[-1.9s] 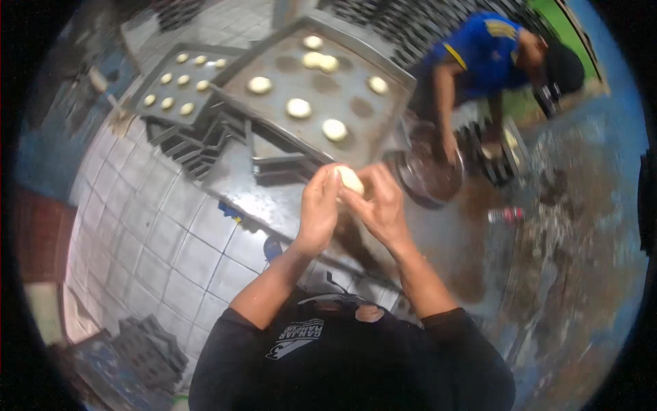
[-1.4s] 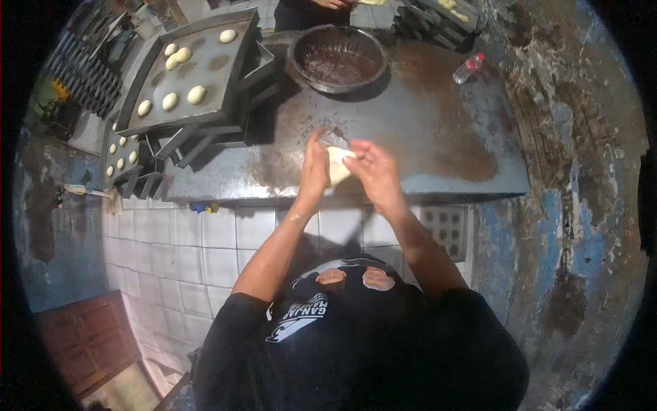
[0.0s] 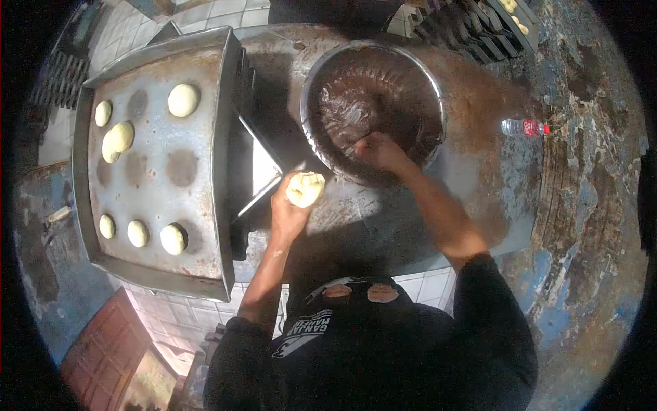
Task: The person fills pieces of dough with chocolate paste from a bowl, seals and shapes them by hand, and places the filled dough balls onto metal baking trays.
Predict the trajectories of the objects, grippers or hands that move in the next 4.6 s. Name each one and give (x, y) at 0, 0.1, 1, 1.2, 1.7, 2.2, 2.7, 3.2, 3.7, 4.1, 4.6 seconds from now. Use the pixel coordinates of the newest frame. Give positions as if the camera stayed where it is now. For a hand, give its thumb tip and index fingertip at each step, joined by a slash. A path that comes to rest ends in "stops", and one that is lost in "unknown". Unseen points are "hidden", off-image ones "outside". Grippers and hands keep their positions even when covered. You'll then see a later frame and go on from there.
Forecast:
pale dough ball: (305, 189) (302, 186) (358, 242) (376, 276) (394, 315) (334, 366) (152, 256) hidden hidden hidden (172, 170)
pale dough ball: (122, 136) (122, 136) (122, 136) (122, 136) (122, 136) (122, 136) (122, 136) (122, 136) (122, 136) (122, 136) (127, 300)
metal spoon: (354, 147) (344, 145) (380, 234) (376, 243) stops
left hand: (321, 192)/(307, 174) (317, 190)/(302, 170) (373, 263)/(367, 236) (396, 282)/(386, 261) (409, 335)/(406, 315) (317, 386)/(339, 355) (166, 352)/(140, 325) (130, 320)/(119, 303) (130, 321)/(122, 311) (135, 323)/(129, 314) (148, 336)/(136, 323)
right hand: (356, 147)/(357, 150) (354, 151)/(352, 150) (388, 250)/(388, 234) (396, 293)/(393, 277) (412, 317)/(411, 306) (330, 384)/(342, 374) (138, 279)/(147, 255) (153, 174)/(154, 139) (133, 138)/(149, 128) (133, 129)/(148, 121) (130, 315)/(126, 301)

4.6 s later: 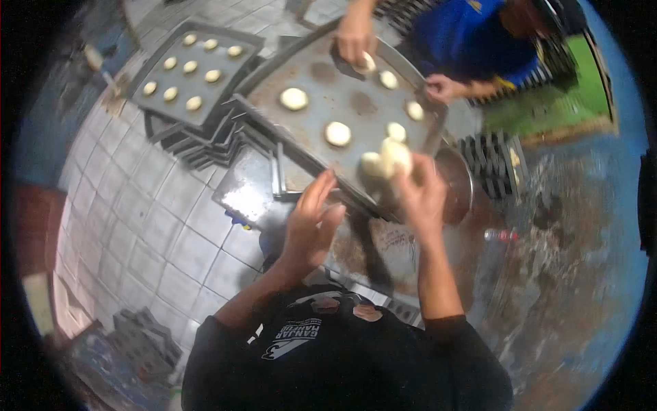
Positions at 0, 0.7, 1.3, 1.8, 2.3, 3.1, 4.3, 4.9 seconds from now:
pale dough ball: (395, 157) (443, 311) (426, 258) (431, 210) (428, 199) (442, 280) (416, 281) (413, 216)
metal spoon: (429, 257) (429, 257) (412, 242) (425, 198) (428, 201) hidden (410, 253) (410, 253)
left hand: (338, 207)/(343, 183) (432, 290)/(430, 283) (433, 272)/(430, 252) (438, 220)/(436, 199) (435, 205)/(431, 190) (441, 287)/(443, 270) (434, 278)/(434, 263) (215, 229)/(206, 208)
right hand: (400, 167)/(404, 157) (458, 307)/(457, 298) (418, 258)/(416, 256) (434, 201)/(433, 201) (451, 213)/(446, 210) (454, 296)/(460, 284) (435, 281)/(418, 278) (343, 100)/(346, 88)

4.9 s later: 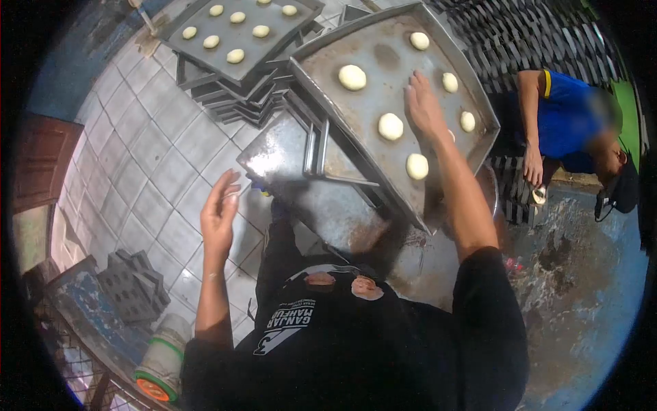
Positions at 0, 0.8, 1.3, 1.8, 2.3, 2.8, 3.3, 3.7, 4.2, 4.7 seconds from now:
pale dough ball: (450, 137) (450, 137) (478, 119) (440, 133) stops
pale dough ball: (449, 232) (462, 132) (469, 94) (420, 90) stops
pale dough ball: hidden hidden hidden (476, 229) (435, 283) (396, 294) (425, 248) (438, 217) (443, 203) (432, 241)
metal spoon: (421, 256) (421, 256) (421, 256) (421, 256) (421, 256) (421, 256) (443, 239) (448, 199) (455, 209) (430, 253)
metal baking tray: (395, 108) (407, 101) (446, 81) (408, 102) (418, 108) stops
left hand: (237, 198)/(232, 172) (443, 238)/(441, 237) (510, 219)/(507, 218) (431, 233)/(433, 230) (463, 290)/(454, 292) (409, 302)/(412, 294) (444, 267)/(447, 245) (458, 229)/(461, 207) (461, 214)/(460, 198) (443, 261)/(448, 248)
right hand: (401, 89)/(406, 78) (488, 244)/(485, 233) (449, 145)/(448, 141) (489, 241)/(490, 230) (446, 297)/(447, 288) (420, 311)/(421, 306) (449, 253)/(447, 253) (459, 209)/(457, 207) (472, 227)/(467, 222) (446, 271)/(451, 262)

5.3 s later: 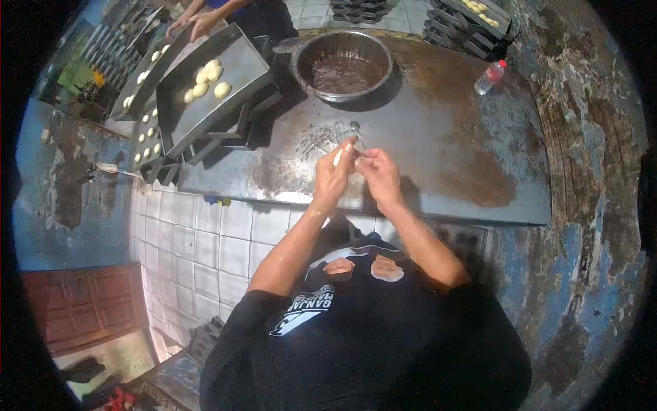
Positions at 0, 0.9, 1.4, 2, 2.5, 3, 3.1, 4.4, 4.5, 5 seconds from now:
pale dough ball: (342, 155) (226, 149) (204, 135) (187, 123) stops
pale dough ball: (222, 89) (222, 89) (222, 89) (225, 91) (272, 153) (315, 198) (311, 204) (288, 92) (291, 91) (300, 120)
metal spoon: (358, 134) (358, 134) (358, 134) (358, 134) (358, 134) (358, 134) (358, 134) (309, 71) (304, 70) (328, 134)
left hand: (356, 151)/(359, 146) (202, 137)/(214, 128) (159, 210)/(159, 208) (164, 158)/(166, 151) (252, 131)/(262, 141) (328, 198)/(332, 189) (326, 199)/(328, 192) (295, 89)/(289, 83) (298, 89)/(289, 83) (303, 124)/(300, 114)
right hand: (357, 166)/(361, 152) (201, 127)/(199, 138) (180, 135)/(175, 125) (218, 89)/(224, 87) (266, 151)/(270, 142) (316, 195)/(313, 191) (314, 189)/(312, 185) (320, 72)/(317, 75) (312, 73)/(310, 78) (335, 147)/(335, 140)

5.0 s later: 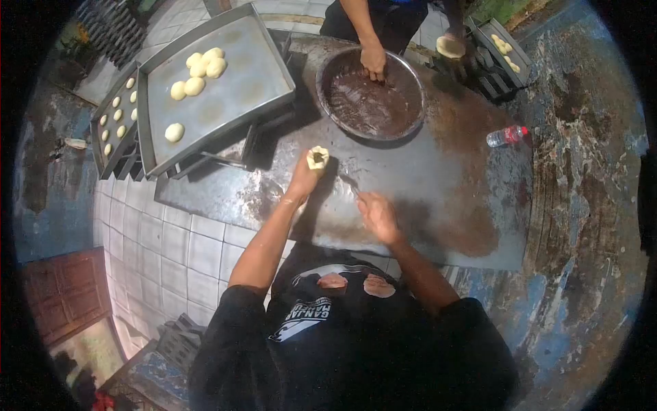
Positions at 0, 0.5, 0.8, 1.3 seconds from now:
pale dough ball: (317, 157) (365, 251) (355, 285) (293, 280)
left hand: (323, 166)/(319, 151) (373, 242)/(370, 232) (365, 260)/(367, 237) (274, 240)/(304, 218)
right hand: (357, 203)/(356, 193) (386, 250)/(392, 226) (366, 257)/(365, 246) (286, 268)/(298, 244)

